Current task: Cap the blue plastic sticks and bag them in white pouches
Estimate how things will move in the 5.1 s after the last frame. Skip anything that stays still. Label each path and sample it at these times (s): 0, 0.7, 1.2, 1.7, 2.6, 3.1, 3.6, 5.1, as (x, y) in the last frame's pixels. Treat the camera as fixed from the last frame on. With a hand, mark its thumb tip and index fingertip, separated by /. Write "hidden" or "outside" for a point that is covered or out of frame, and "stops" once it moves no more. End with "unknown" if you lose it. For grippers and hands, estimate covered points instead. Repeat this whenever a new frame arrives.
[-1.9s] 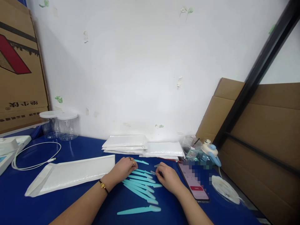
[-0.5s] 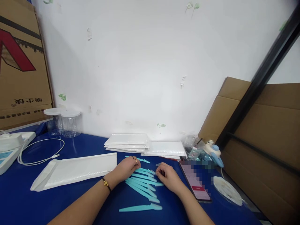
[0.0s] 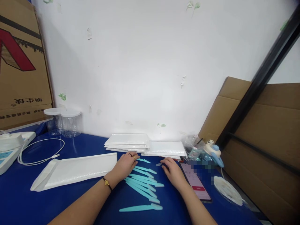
white padded pouch: (76, 171) (76, 171) (76, 171) (76, 171) (76, 171) (76, 171) (76, 171) (111, 159)
bunch of blue plastic sticks: (142, 184) (142, 184) (142, 184) (146, 184) (152, 210) (156, 200) (151, 198) outside
blue plastic stick: (140, 159) (140, 166) (144, 169) hidden hidden hidden hidden hidden
small clear plastic cap: (159, 164) (154, 169) (154, 171) hidden hidden hidden hidden hidden
left hand: (137, 162)/(141, 159) (134, 164)/(136, 165) (138, 168)/(140, 169) (142, 204)/(146, 168) (143, 216)/(148, 202) (165, 209)/(164, 199) unknown
right hand: (163, 166)/(159, 163) (158, 170)/(157, 171) (156, 171)/(154, 173) (151, 208)/(149, 166) (156, 224)/(151, 199) (169, 182)/(161, 170) (139, 212)/(144, 179) outside

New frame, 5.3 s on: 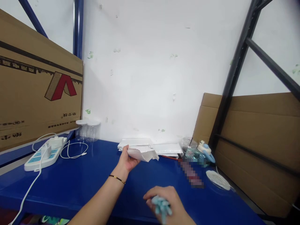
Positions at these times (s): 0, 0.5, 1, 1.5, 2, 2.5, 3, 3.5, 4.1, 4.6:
white padded pouch: (141, 153) (150, 163) (150, 163) (153, 155) (156, 158) (165, 136) (162, 144) (166, 144) stops
white padded pouch: (136, 142) (136, 142) (136, 142) (136, 142) (136, 142) (136, 142) (136, 142) (133, 144) (145, 159) (136, 145)
bunch of blue plastic sticks: (161, 206) (178, 153) (155, 152) hidden hidden hidden hidden hidden hidden hidden
left hand: (132, 145)/(135, 145) (147, 157)/(149, 155) (147, 161)/(151, 160) (137, 160)/(149, 166) (145, 163)/(147, 166) (132, 149)/(138, 151) (129, 151)/(130, 152) (129, 146)/(131, 149) (142, 145)/(137, 139) (140, 130)/(135, 124)
right hand: (152, 205)/(146, 200) (177, 144)/(169, 154) (147, 158)/(148, 152) (163, 137)/(160, 138) (177, 143)/(171, 134) (180, 132)/(177, 134) (159, 139)/(158, 133) (152, 144)/(148, 142) (156, 187)/(159, 160) (155, 181)/(155, 166)

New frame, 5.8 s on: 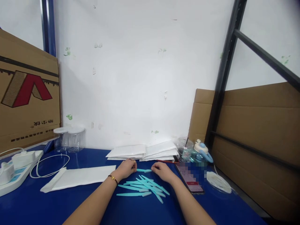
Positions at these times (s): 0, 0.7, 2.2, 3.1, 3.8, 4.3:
left hand: (136, 171)/(136, 170) (144, 173)/(143, 172) (133, 168)/(132, 167) (142, 178)/(140, 178) (135, 167)/(134, 166) (142, 175)/(142, 177)
right hand: (153, 169)/(152, 171) (161, 168)/(161, 171) (161, 170)/(161, 170) (158, 176)/(158, 176) (160, 171)/(159, 170) (157, 179)/(157, 178)

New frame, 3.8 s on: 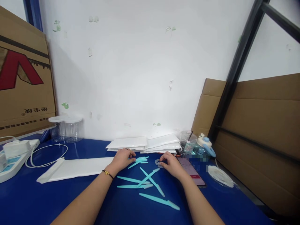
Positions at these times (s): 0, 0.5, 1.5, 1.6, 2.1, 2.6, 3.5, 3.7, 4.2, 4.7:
blue plastic stick: (159, 201) (159, 201) (159, 201) (159, 201) (159, 201) (159, 201) (159, 201) (159, 201) (149, 169) (144, 155)
blue plastic stick: (135, 187) (135, 187) (135, 187) (135, 187) (135, 187) (135, 187) (137, 159) hidden hidden hidden
blue plastic stick: (133, 180) (133, 180) (133, 180) (133, 180) (145, 174) (141, 162) hidden hidden hidden hidden
left hand: (135, 159)/(134, 158) (143, 167)/(142, 169) (137, 161)/(135, 160) (137, 163)/(135, 159) (144, 175)/(141, 173) (140, 165)/(138, 165) (139, 163)/(138, 160) (151, 184)/(151, 174) (146, 170)/(145, 172) (137, 157)/(138, 157)
right hand: (161, 164)/(160, 162) (158, 172)/(158, 171) (161, 161)/(163, 167) (162, 160)/(162, 162) (152, 172)/(153, 176) (156, 163)/(155, 165) (158, 161)/(157, 162) (161, 158)/(160, 159) (158, 170)/(159, 174) (159, 164)/(159, 163)

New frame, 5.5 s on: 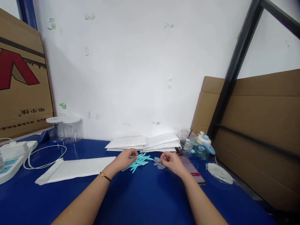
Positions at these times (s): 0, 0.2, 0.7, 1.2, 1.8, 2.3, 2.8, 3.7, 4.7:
left hand: (135, 158)/(137, 157) (135, 158)/(137, 157) (138, 159)/(139, 159) (131, 160)/(136, 159) (136, 154)/(136, 157) (140, 157)/(140, 161) (144, 161)/(143, 165) (137, 161)/(137, 165) (143, 170)/(142, 170)
right hand: (162, 161)/(162, 161) (161, 160)/(161, 160) (158, 161)/(158, 162) (162, 167)/(159, 168) (164, 166)/(162, 166) (156, 162)/(156, 163) (154, 164)/(154, 166) (159, 165)/(158, 165) (158, 167)/(157, 168)

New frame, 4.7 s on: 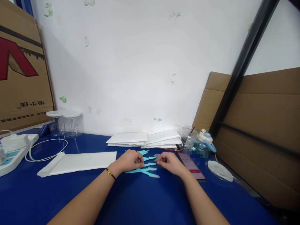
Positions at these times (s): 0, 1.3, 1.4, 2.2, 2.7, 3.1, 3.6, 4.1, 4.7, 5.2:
left hand: (143, 165)/(143, 165) (139, 160)/(139, 161) (140, 161)/(140, 162) (135, 157)/(139, 156) (138, 158)/(138, 158) (141, 156)/(140, 157) (142, 159)/(142, 159) (139, 157)/(138, 159) (140, 157)/(139, 159) (144, 155)/(141, 157)
right hand: (159, 162)/(158, 163) (162, 161)/(162, 164) (161, 162)/(161, 165) (167, 163)/(163, 162) (162, 158)/(160, 159) (156, 160)/(156, 161) (159, 158)/(158, 160) (165, 162)/(165, 163) (157, 157)/(157, 160) (156, 159)/(154, 160)

